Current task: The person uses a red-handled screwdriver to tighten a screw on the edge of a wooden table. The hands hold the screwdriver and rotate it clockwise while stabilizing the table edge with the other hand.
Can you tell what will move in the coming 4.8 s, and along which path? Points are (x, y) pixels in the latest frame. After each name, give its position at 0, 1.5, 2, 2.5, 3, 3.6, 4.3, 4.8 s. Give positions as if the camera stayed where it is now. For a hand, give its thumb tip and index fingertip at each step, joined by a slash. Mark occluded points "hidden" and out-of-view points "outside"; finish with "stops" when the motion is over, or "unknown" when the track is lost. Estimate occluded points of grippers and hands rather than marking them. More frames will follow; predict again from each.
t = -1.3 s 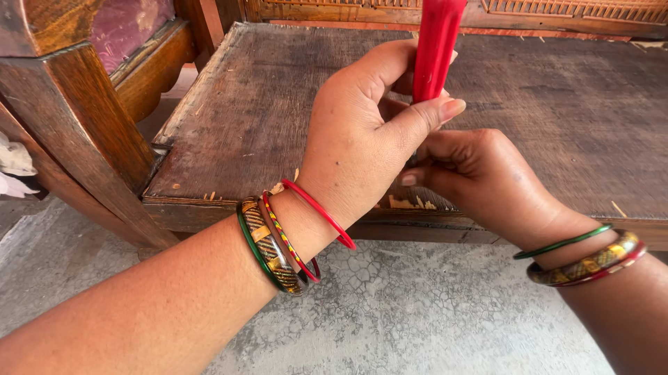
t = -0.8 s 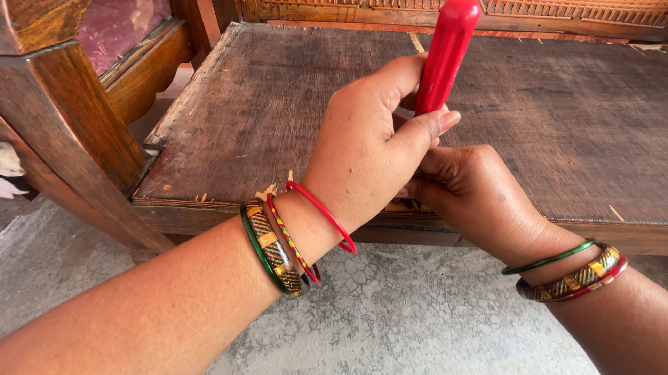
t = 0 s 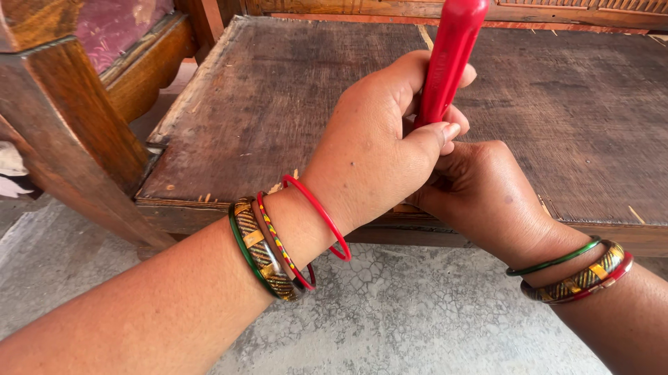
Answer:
red-handled screwdriver: (435, 102) (456, 103) (458, 89) (443, 82) (439, 85) (438, 98) (431, 91) (447, 99)
left hand: (452, 123)/(470, 75) (466, 132)/(472, 83) (486, 110)/(482, 44) (456, 89)/(455, 26) (452, 102)/(456, 41) (456, 127)/(460, 82) (429, 112)/(428, 9) (437, 126)/(467, 25)

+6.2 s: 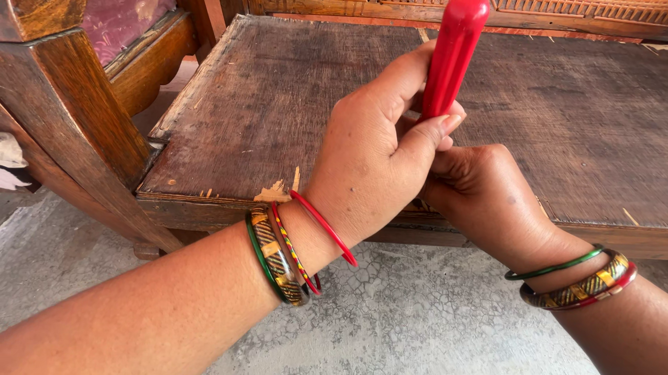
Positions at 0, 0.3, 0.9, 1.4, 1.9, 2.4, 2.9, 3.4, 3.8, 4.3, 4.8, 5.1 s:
red-handled screwdriver: (437, 101) (439, 102) (458, 94) (446, 93) (442, 101) (439, 100) (436, 109) (461, 113) (459, 116) (440, 100) (429, 84) (441, 90)
left hand: (452, 117)/(459, 50) (451, 120)/(462, 55) (467, 118)/(471, 47) (472, 106)/(470, 50) (464, 113)/(461, 68) (459, 122)/(462, 94) (460, 131)/(460, 80) (471, 139)/(470, 101) (469, 141)/(475, 100) (472, 139)/(462, 96) (474, 90)/(454, 31) (481, 94)/(463, 23)
right hand: (419, 186)/(406, 177) (408, 191)/(403, 180) (418, 181)/(409, 174) (417, 186)/(409, 176) (417, 187)/(409, 180) (408, 195)/(410, 183) (418, 190)/(410, 181) (419, 193)/(409, 178) (412, 192)/(411, 169) (408, 192)/(409, 176) (417, 186)/(403, 173) (419, 184)/(408, 171)

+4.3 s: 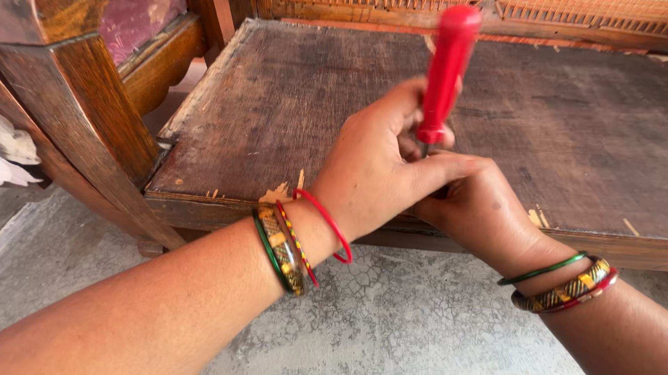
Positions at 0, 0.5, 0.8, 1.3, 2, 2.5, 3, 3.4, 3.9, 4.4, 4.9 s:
red-handled screwdriver: (434, 115) (423, 100) (435, 106) (438, 105) (439, 108) (442, 117) (426, 129) (475, 95) (527, 101) (542, 111) (565, 136)
left hand: (463, 153)/(453, 112) (463, 108)/(445, 54) (469, 112)/(453, 48) (460, 114)/(458, 70) (457, 124)/(458, 92) (467, 140)/(465, 105) (444, 150)/(461, 103) (503, 120)/(495, 106) (552, 111)/(538, 127) (581, 118)/(566, 135) (604, 156)/(588, 154)
right hand: (405, 201)/(406, 186) (413, 196)/(400, 183) (416, 194)/(405, 180) (413, 196)/(403, 179) (413, 202)/(402, 182) (411, 193)/(400, 180) (402, 202)/(401, 187) (444, 181)/(433, 166) (490, 195)/(478, 185) (497, 202)/(494, 195) (509, 215)/(505, 205)

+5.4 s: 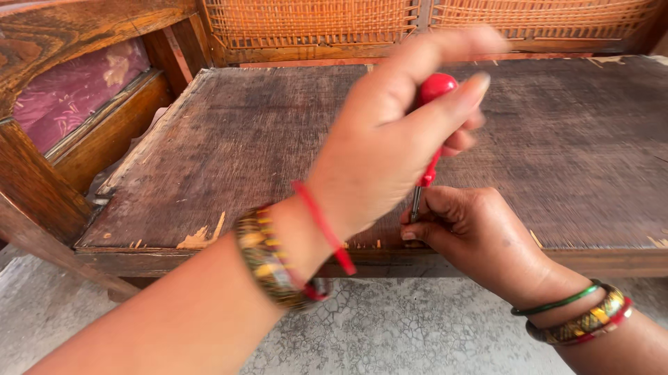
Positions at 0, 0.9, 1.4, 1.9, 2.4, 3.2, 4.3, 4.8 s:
red-handled screwdriver: (431, 161) hidden hidden (452, 137) (453, 134) (433, 154) (433, 145) (428, 145)
left hand: (474, 81)/(484, 69) (519, 63)/(488, 138) (498, 86)/(500, 139) (446, 101)/(473, 138) (461, 139)/(487, 149) (431, 134)/(452, 175) (447, 145)/(443, 175) (431, 158)/(448, 177)
right hand: (409, 232)/(407, 228) (412, 241)/(399, 226) (417, 236)/(407, 223) (423, 231)/(413, 218) (412, 234)/(405, 218) stops

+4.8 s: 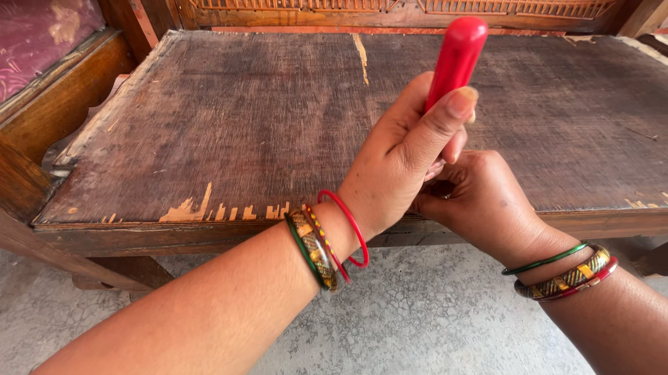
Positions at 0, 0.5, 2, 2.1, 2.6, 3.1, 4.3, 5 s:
red-handled screwdriver: (440, 99) (437, 97) (444, 103) (444, 103) (457, 117) (440, 112) (430, 109) (438, 110)
left hand: (464, 97)/(468, 127) (456, 109)/outside (460, 123)/(458, 91) (463, 123)/(461, 91) (471, 144)/(457, 132) (452, 132)/(456, 74) (445, 148)/(449, 94) (439, 150)/(450, 107)
right hand: (413, 200)/(412, 188) (406, 197)/(400, 185) (415, 189)/(408, 179) (414, 194)/(409, 182) (409, 199)/(405, 171) (415, 181)/(407, 174) (414, 195)/(401, 185) (412, 197)/(410, 184)

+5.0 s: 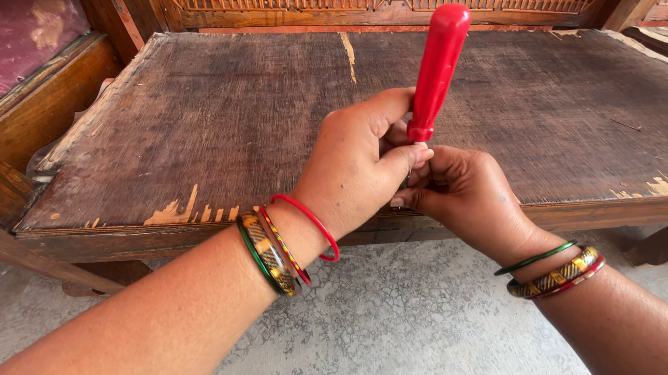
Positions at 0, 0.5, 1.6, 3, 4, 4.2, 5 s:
red-handled screwdriver: (425, 110) (420, 105) (424, 110) (433, 112) (437, 121) (420, 113) (437, 116)
left hand: (426, 151)/(435, 108) (422, 144)/(423, 117) (429, 157)/(433, 123) (428, 167)/(428, 149) (431, 175)/(426, 157) (425, 172)/(425, 152) (429, 162)/(437, 127)

